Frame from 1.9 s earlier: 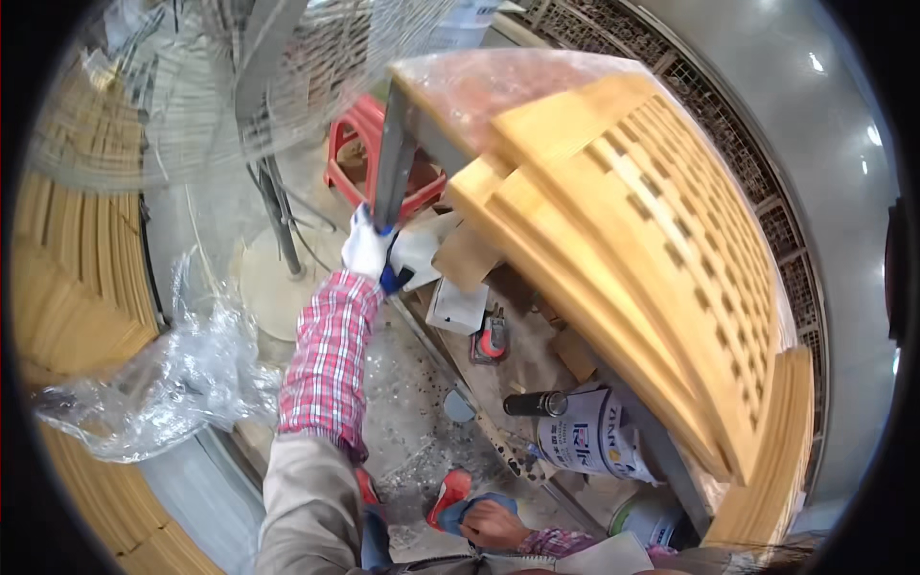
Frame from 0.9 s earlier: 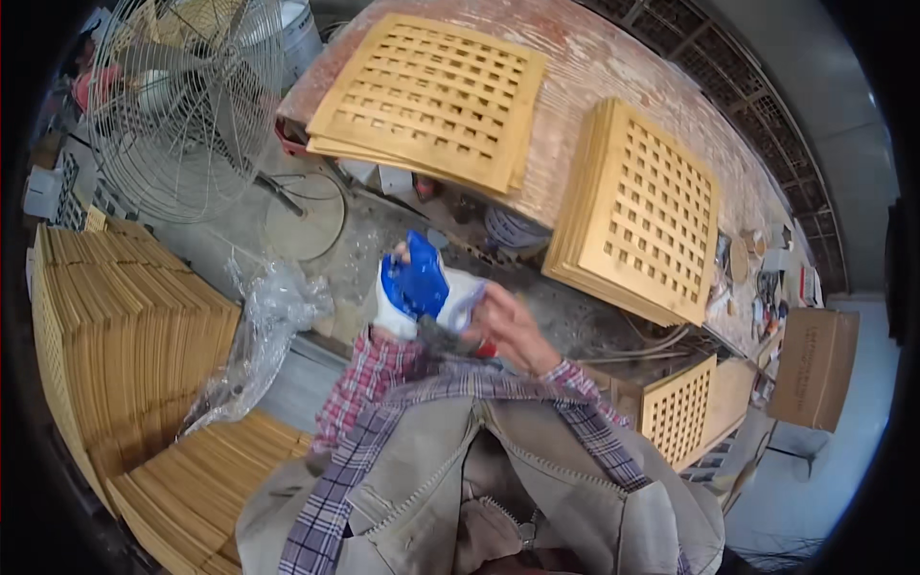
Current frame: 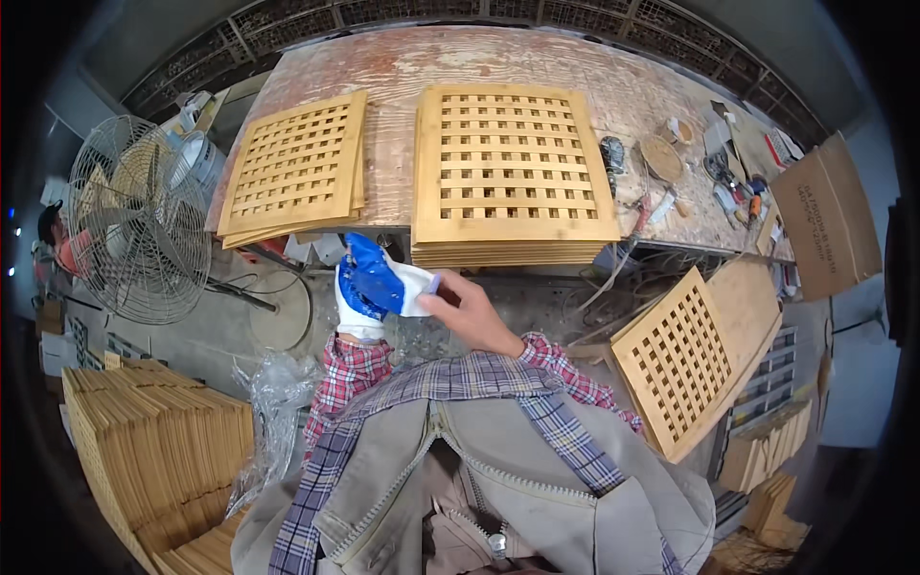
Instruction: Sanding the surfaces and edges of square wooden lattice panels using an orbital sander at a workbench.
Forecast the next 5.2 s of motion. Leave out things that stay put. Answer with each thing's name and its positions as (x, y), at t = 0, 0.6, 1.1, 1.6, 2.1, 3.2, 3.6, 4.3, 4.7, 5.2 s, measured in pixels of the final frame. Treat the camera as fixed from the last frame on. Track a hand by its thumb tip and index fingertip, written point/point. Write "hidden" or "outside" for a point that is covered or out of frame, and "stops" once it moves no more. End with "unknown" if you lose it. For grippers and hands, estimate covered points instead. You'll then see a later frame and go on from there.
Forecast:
square wooden lattice panel: (513, 158) (513, 158) (513, 158) (513, 158) (513, 158) (513, 158) (512, 161) (496, 130) (469, 97) (482, 81)
left hand: (361, 257)/(374, 251) (448, 275)/(451, 251) (399, 278)/(390, 263) (435, 278)/(438, 266) (435, 243)/(449, 232) (514, 258)/(523, 238) (432, 212)/(410, 187) (412, 178)/(396, 172) (378, 139)/(367, 135) (372, 128)/(361, 124)
right hand: (425, 300)/(421, 283) (466, 265)/(453, 258) (439, 270)/(430, 259) (427, 296)/(414, 282) (471, 279)/(465, 264) (542, 198)/(558, 187) (594, 211)/(617, 201) (594, 172)/(618, 158) (577, 145)/(601, 133) (583, 140)/(610, 128)

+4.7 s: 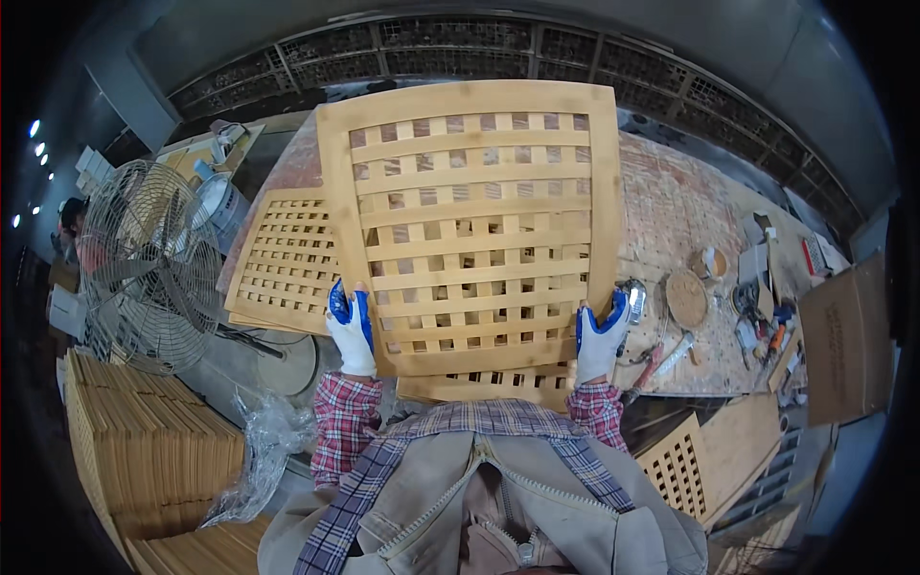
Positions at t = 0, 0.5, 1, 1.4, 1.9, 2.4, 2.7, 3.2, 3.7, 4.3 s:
square wooden lattice panel: (471, 233) (486, 213) (494, 215) (498, 218) (496, 221) (490, 232) (492, 238) (487, 244) (487, 249) (493, 251)
left hand: (358, 289)/(350, 278) (355, 273)/(346, 262) (362, 269)/(357, 258) (365, 272)/(358, 262) (362, 273)/(357, 262) (362, 276)/(363, 270) (362, 275)/(365, 268) (356, 278)/(359, 271) (359, 283)/(362, 275) (373, 284)/(374, 280)
right hand: (584, 307)/(616, 290) (592, 303)/(628, 286) (595, 310)/(632, 292) (595, 314)/(629, 297) (593, 311)/(624, 297) (590, 317)/(619, 303) (586, 321)/(617, 308) (581, 325)/(611, 310) stops

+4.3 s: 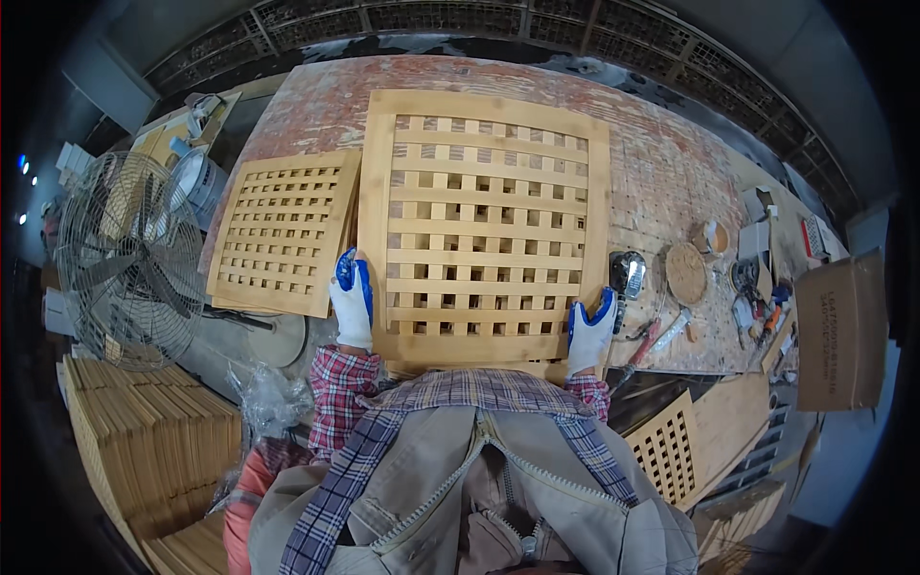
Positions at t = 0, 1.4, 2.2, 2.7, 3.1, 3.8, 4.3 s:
square wooden lattice panel: (487, 223) (478, 211) (509, 206) (513, 211) (524, 195) (513, 173) (522, 171)
left hand: (358, 263)/(359, 256) (396, 217)/(415, 206) (459, 193)/(482, 189) (486, 190)/(511, 187) (530, 186)/(558, 184) (347, 210)/(354, 173) (373, 204)/(372, 184)
right hand: (577, 303)/(607, 288) (553, 278)/(581, 269) (556, 273)/(584, 266) (556, 272)/(583, 265) (564, 271)/(588, 265) (588, 283)/(608, 277) (591, 287)/(613, 282)

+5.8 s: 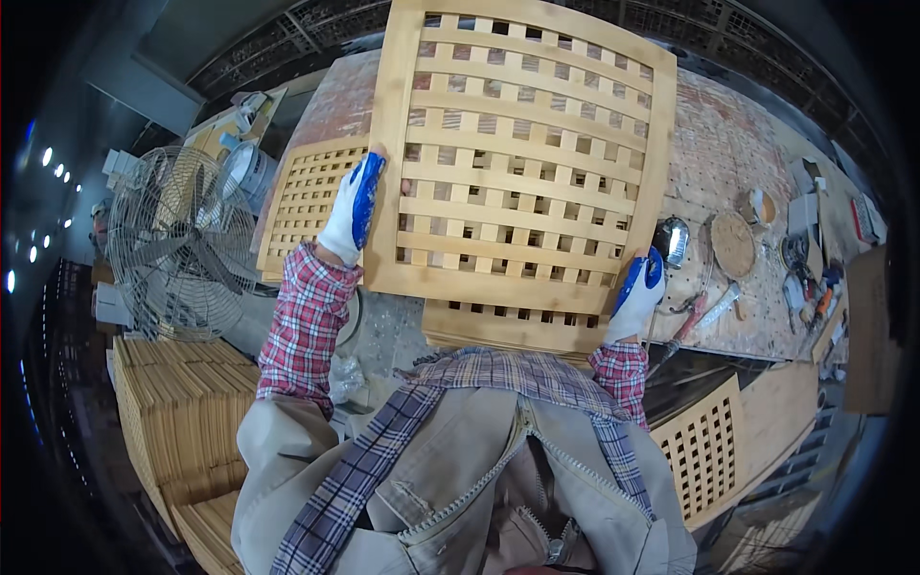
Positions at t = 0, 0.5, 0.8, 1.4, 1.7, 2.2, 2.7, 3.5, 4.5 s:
square wooden lattice panel: (520, 148) (533, 153) (537, 152) (682, 120) (682, 124) (662, 144) (659, 168) (676, 203) (672, 205)
left hand: (377, 149)/(399, 163) (378, 158)/(412, 163) (375, 143)/(416, 146) (457, 134)/(437, 107) (501, 154)/(514, 137) (497, 141)/(531, 143) (498, 141)/(529, 142) (554, 161)/(585, 165) (571, 161)/(589, 157)
right hand: (642, 254)/(642, 248) (651, 265)/(644, 264) (643, 260)/(635, 258) (628, 227)/(573, 219) (628, 231)/(573, 230) (555, 252)/(505, 268) (548, 258)/(494, 270) (668, 329)/(657, 294) (630, 307)/(642, 283)

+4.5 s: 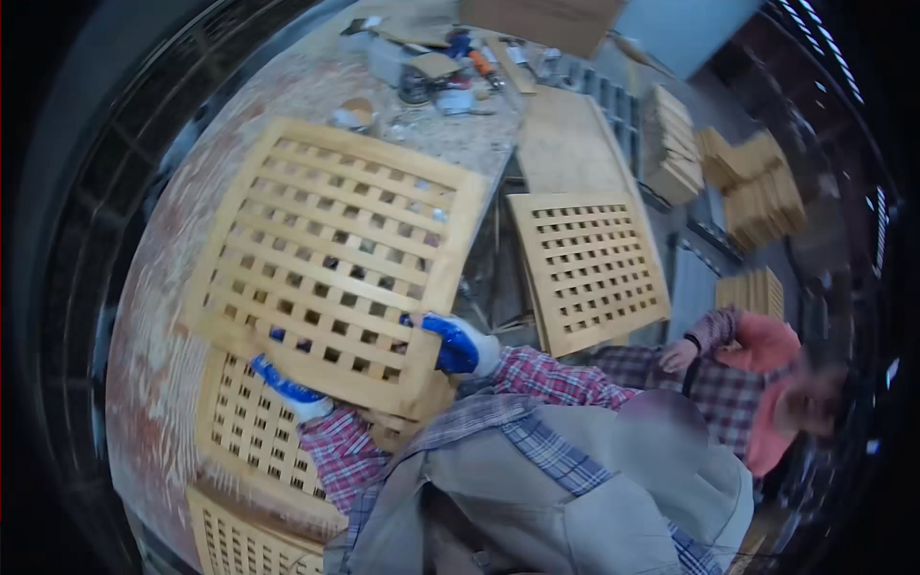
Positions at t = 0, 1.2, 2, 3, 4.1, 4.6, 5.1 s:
square wooden lattice panel: (336, 259) (326, 256) (318, 259) (510, 191) (589, 264) stops
left hand: (267, 354)/(266, 322) (255, 346)/(268, 313) (256, 350)/(265, 316) (252, 335)/(267, 304) unknown
right hand: (424, 345)/(403, 318) (421, 311)/(405, 311) (413, 334)/(399, 314) (564, 270)/(546, 257) (611, 320)/(597, 311) (600, 336)/(585, 349) (606, 333)/(591, 344)

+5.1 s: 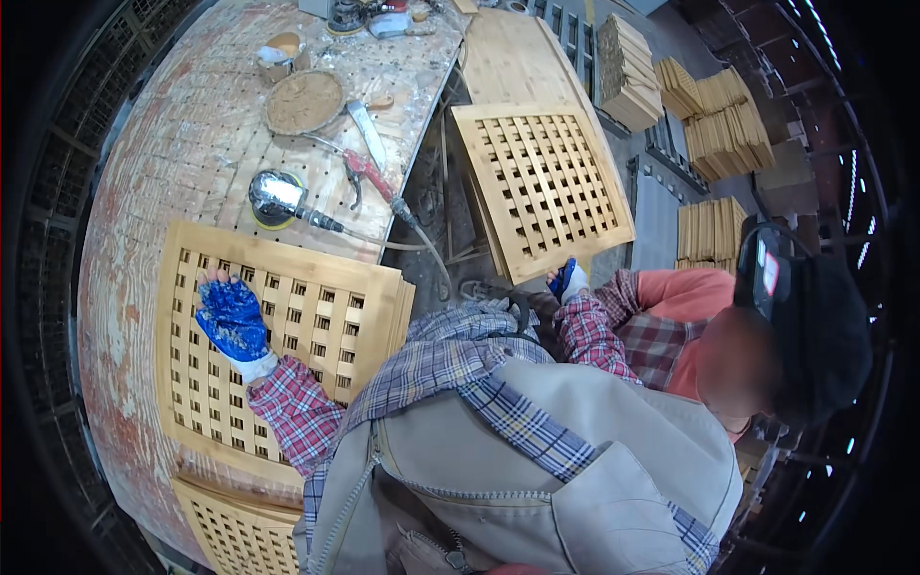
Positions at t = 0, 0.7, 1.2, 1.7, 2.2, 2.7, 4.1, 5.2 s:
square wooden lattice panel: (548, 184) (545, 183) (543, 182) (546, 179) (465, 196) stops
square wooden lattice panel: (270, 352) (270, 352) (270, 352) (270, 352) (270, 352) (249, 368) (258, 364) (258, 375)
right hand: (575, 255)/(559, 267) (564, 252)/(551, 263) (563, 250)/(549, 262) (563, 250)/(548, 261) (481, 241)/(479, 246) (339, 281)/(328, 239) (335, 271)/(320, 226) (330, 256)/(313, 221)

